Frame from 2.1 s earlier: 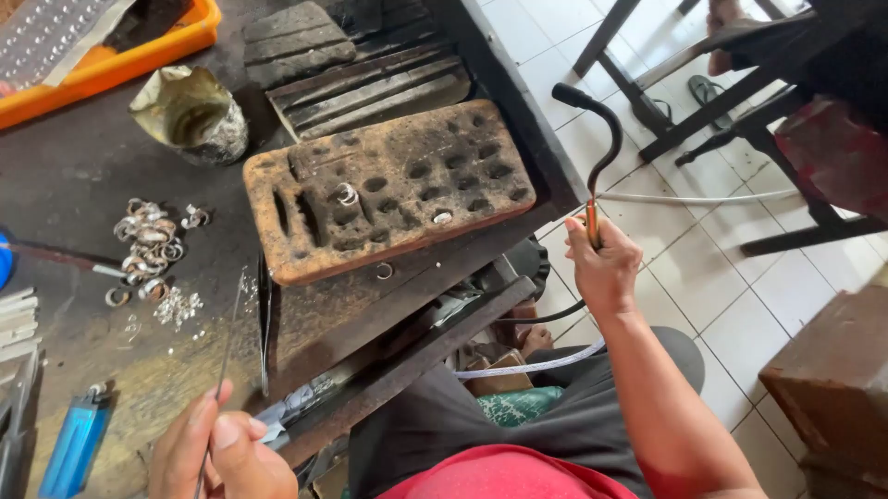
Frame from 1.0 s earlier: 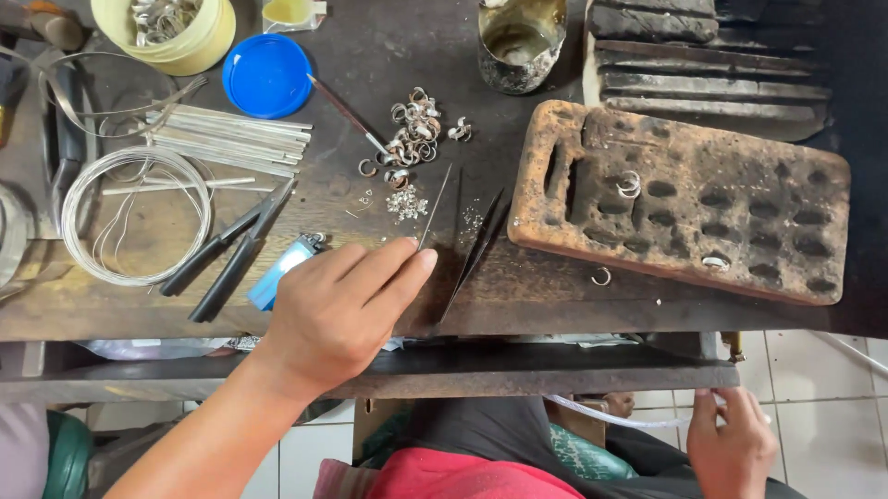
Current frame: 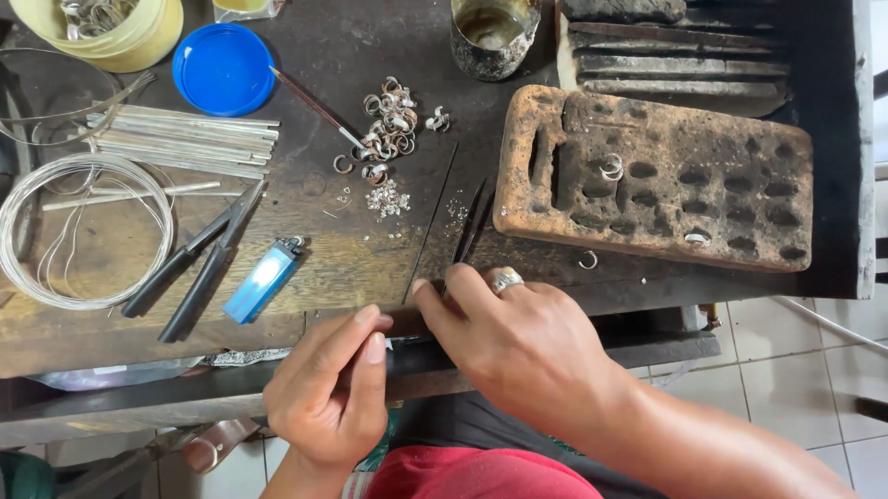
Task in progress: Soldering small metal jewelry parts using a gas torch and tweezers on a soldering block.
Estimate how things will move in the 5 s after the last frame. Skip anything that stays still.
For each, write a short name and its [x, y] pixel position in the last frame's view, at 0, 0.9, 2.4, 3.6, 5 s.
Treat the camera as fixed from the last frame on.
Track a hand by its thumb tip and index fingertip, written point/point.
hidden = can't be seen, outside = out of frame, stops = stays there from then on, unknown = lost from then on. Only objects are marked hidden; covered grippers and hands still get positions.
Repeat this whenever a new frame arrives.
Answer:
metal tweezers: [466, 243] [614, 379] [647, 357] [638, 357] [522, 280]
small open silver ring: [587, 259] [587, 259] [574, 285] [566, 284] [497, 295]
left hand: [371, 337]/[374, 309] [476, 358]/[483, 334] [576, 295]/[570, 273] [573, 284]/[575, 281] [492, 302]/[499, 287]
right hand: [449, 313]/[436, 292] [599, 363]/[607, 342] [637, 344]/[656, 348] [626, 348]/[644, 348] [556, 310]/[527, 279]

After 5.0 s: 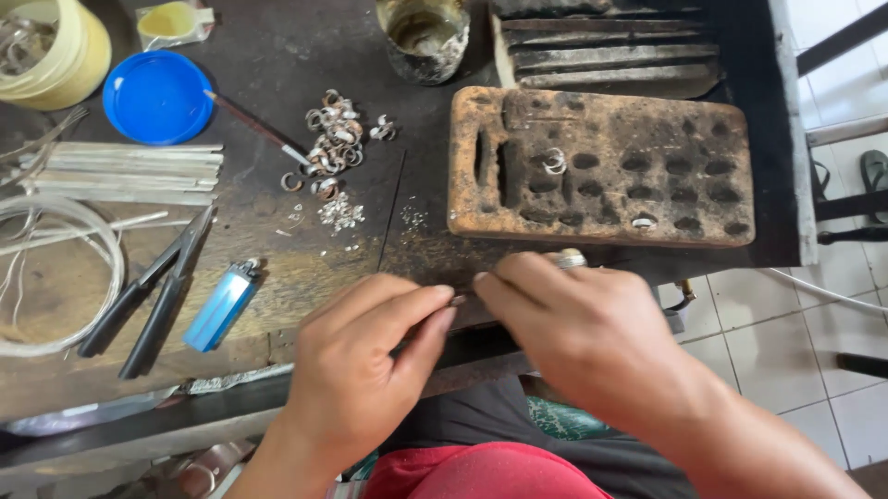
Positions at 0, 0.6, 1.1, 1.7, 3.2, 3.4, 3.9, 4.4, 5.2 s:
small open silver ring: [458, 298] [499, 293] [554, 213] [542, 215] stops
left hand: [444, 308]/[448, 293] [492, 296]/[496, 288] [491, 381]/[489, 371] [492, 376]/[490, 367] [490, 375]/[489, 360] stops
right hand: [510, 309]/[480, 281] [517, 296]/[507, 296] [575, 214]/[571, 204] [561, 216]/[552, 208] [569, 216]/[554, 207] [566, 216]/[554, 210] [562, 216]/[553, 217] [561, 218]/[553, 205] [564, 209]/[560, 213]

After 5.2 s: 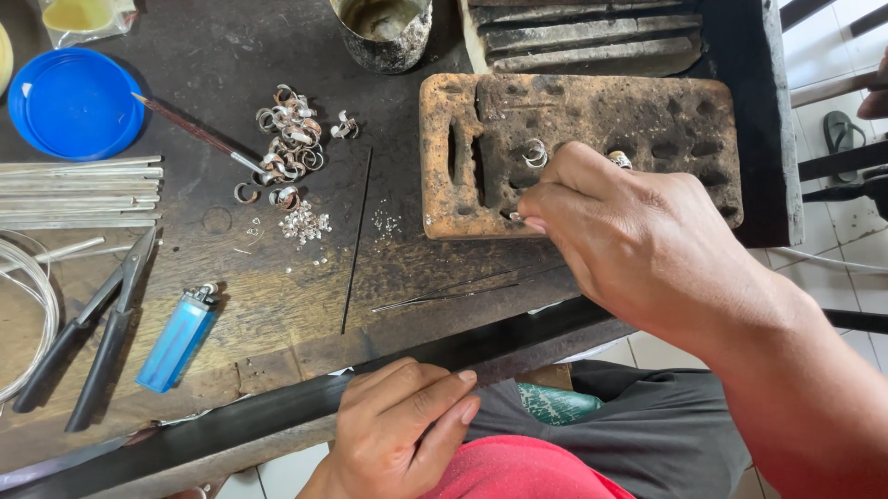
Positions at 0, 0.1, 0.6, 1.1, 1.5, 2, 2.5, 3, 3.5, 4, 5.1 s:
metal tweezers: [444, 294] [444, 294] [444, 294] [444, 294] [444, 294] [444, 294] [597, 292] [800, 290] [794, 255] [786, 223] [758, 279]
left hand: [471, 395]/[469, 379] [472, 397]/[469, 380] [470, 397]/[471, 381] [470, 399]/[471, 382] [470, 399]/[471, 381] [472, 401]/[474, 388] [473, 413]/[474, 410] [471, 403]/[475, 391] [474, 393]/[477, 381] stops
right hand: [542, 211]/[537, 216] [544, 208]/[538, 219] [547, 206]/[540, 217] [545, 215]/[533, 213] [541, 218]/[534, 208] [585, 312]/[564, 301] [469, 314]/[456, 282] [813, 313]/[777, 276] [741, 258]/[772, 233] [728, 223]/[755, 206] [733, 251]/[740, 250]

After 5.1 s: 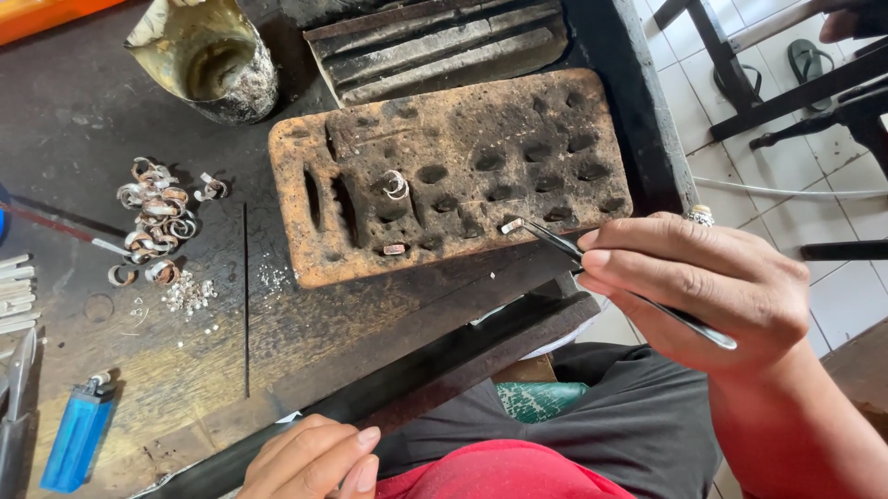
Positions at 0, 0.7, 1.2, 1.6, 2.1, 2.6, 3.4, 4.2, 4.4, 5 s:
metal tweezers: [629, 284] [635, 263] [625, 242] [544, 242] [490, 261] [582, 182] [540, 187] [631, 177] [721, 264] [596, 295]
small open silver ring: [512, 226] [510, 229] [505, 231] [462, 238] [419, 251] [504, 197] [489, 201] stops
left hand: [372, 446]/[374, 429] [414, 414]/[416, 401] [407, 416]/[405, 405] [402, 416]/[401, 407] [397, 420]/[399, 406] [399, 419]/[403, 411] [402, 415]/[406, 407] [404, 415]/[409, 409] [410, 416]/[408, 403] [412, 415]/[409, 399]
right hand: [587, 264]/[590, 265] [581, 257]/[593, 247] [564, 248]/[572, 228] [496, 254]/[491, 240] [437, 274]/[434, 264] [536, 195]/[527, 194] [509, 204]/[504, 202] [565, 184]/[565, 174] [715, 302]/[687, 229] [578, 298]/[583, 280]

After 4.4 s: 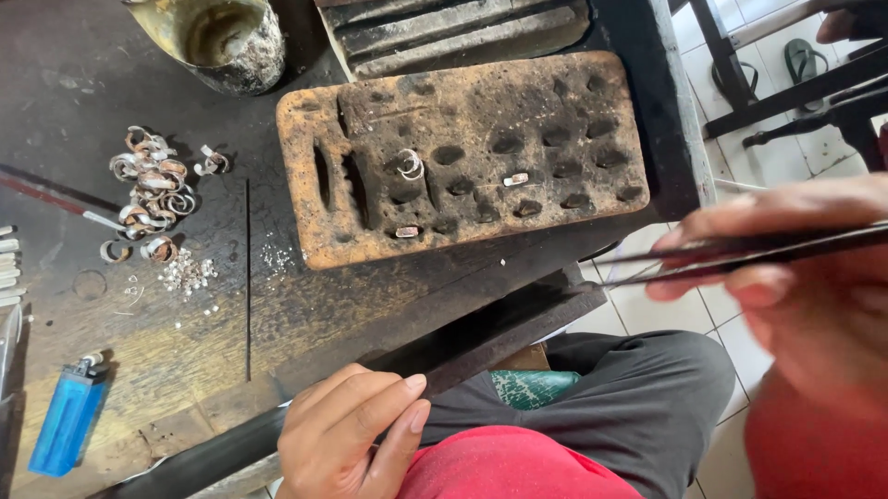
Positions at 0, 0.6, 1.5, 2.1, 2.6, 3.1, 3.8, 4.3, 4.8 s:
metal tweezers: [756, 251] [609, 283] [589, 321] [577, 312] [578, 330] [568, 329] [572, 325] [569, 331] [718, 260]
tiny silver disc: [502, 262] [502, 262] [502, 262] [502, 262] [502, 262] [502, 262] [502, 262] [470, 274] [569, 229]
right hand: [753, 289]/[723, 214] [592, 285]/[597, 267] [562, 317]/[579, 313] [548, 307]/[565, 302] [553, 326]/[567, 315] [537, 320]/[553, 313] [544, 312]/[560, 309] [539, 316]/[554, 314] [680, 278]/[705, 242]

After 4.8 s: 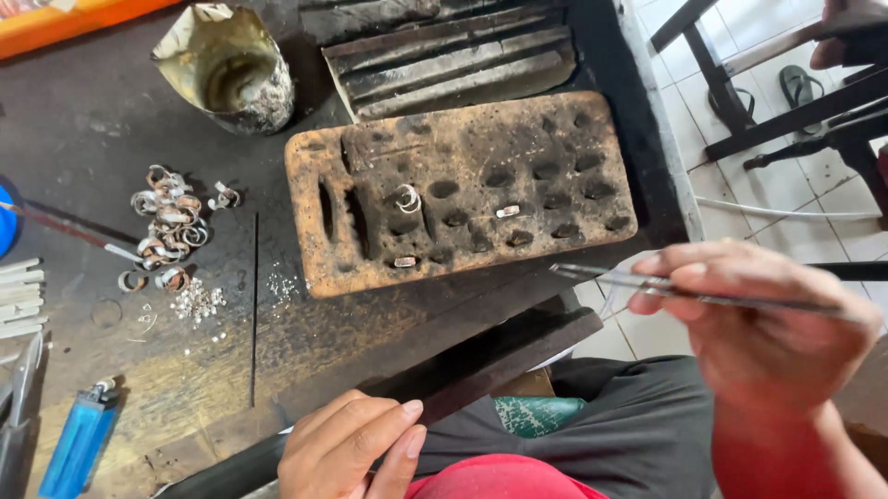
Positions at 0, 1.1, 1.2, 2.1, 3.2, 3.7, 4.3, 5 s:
metal tweezers: [701, 294] [645, 191] [645, 191] [646, 191] [648, 194] stops
tiny silver disc: [552, 268] [502, 210] [502, 211] stops
right hand: [666, 311]/[687, 277] [609, 202]/[620, 180] [609, 202]/[620, 180] [610, 204]/[623, 179] [605, 209]/[622, 183] [606, 207]/[623, 184] [605, 212]/[624, 185] [606, 209]/[628, 178]

